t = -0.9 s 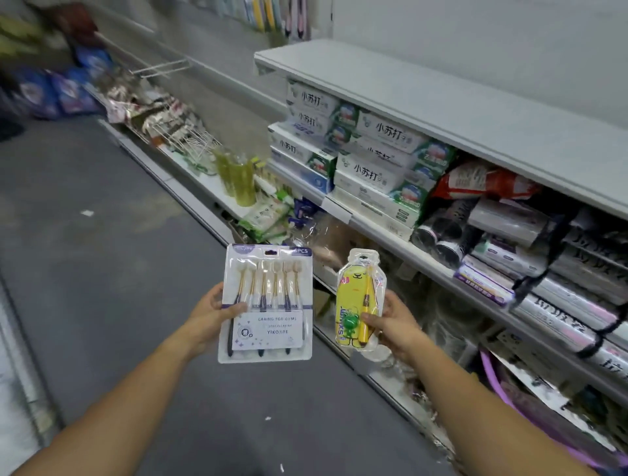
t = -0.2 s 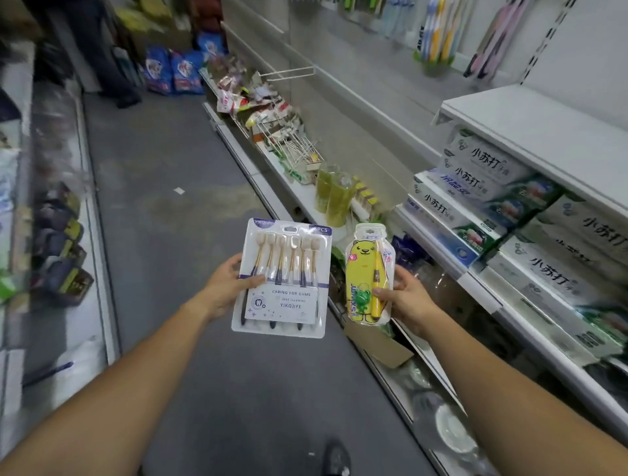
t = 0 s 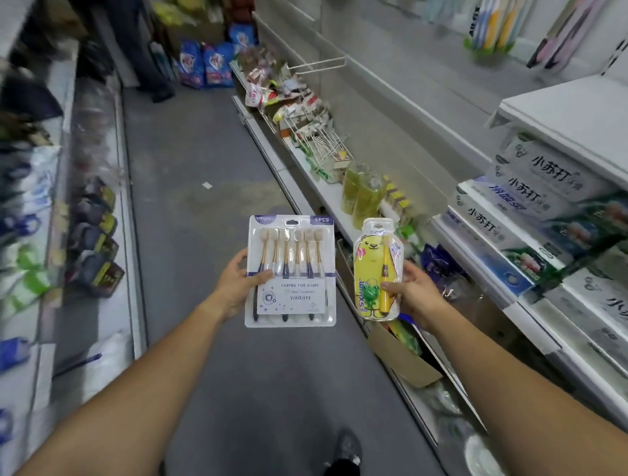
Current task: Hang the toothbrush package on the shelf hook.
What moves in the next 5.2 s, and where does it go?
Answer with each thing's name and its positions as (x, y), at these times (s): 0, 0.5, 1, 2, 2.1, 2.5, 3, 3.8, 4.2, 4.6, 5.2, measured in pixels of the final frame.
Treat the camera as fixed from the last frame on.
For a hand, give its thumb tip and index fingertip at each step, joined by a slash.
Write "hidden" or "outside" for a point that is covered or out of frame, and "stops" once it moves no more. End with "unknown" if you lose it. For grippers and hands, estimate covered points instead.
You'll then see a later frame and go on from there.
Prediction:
white six-pack of toothbrushes: (290, 271) (243, 215) (206, 155) (227, 73) (232, 65) (250, 8) outside outside outside outside outside
yellow children's toothbrush pack: (378, 270) (311, 204) (263, 143) (274, 74) (281, 71) (298, 29) outside outside outside outside outside
left hand: (273, 277)/(260, 252) (229, 218)/(221, 203) (194, 163)/(189, 145) (214, 74)/(217, 64) (219, 65)/(225, 54) (235, 10)/outside outside outside outside outside outside
right hand: (379, 292)/(385, 264) (312, 217)/(314, 200) (265, 154)/(265, 138) (273, 84)/(281, 75) (276, 78)/(288, 74) (286, 37)/(309, 32) outside outside outside outside outside

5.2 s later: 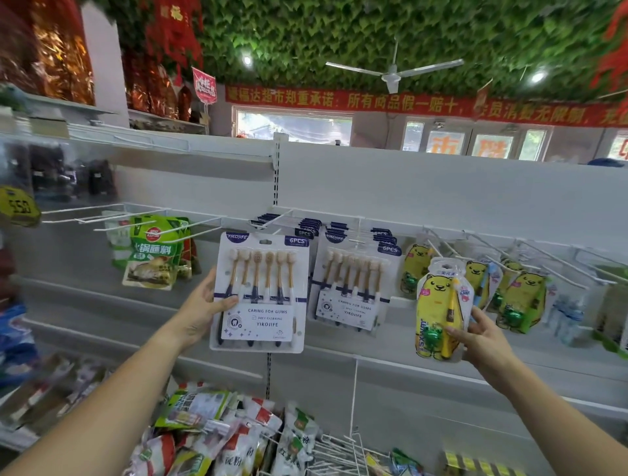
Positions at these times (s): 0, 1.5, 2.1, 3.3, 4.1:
white six-pack of toothbrushes: (261, 291) (266, 282) (270, 278) (275, 267) (276, 265)
yellow children's toothbrush pack: (444, 310) (448, 307) (437, 300) (424, 269) (420, 267)
left hand: (241, 304)/(234, 263) (248, 291)/(249, 260) (251, 288)/(251, 257) (261, 277)/(252, 263) (266, 275)/(257, 268)
right hand: (439, 326)/(448, 303) (451, 325)/(455, 306) (442, 312)/(451, 297) (427, 280)/(429, 275) (417, 293)/(425, 298)

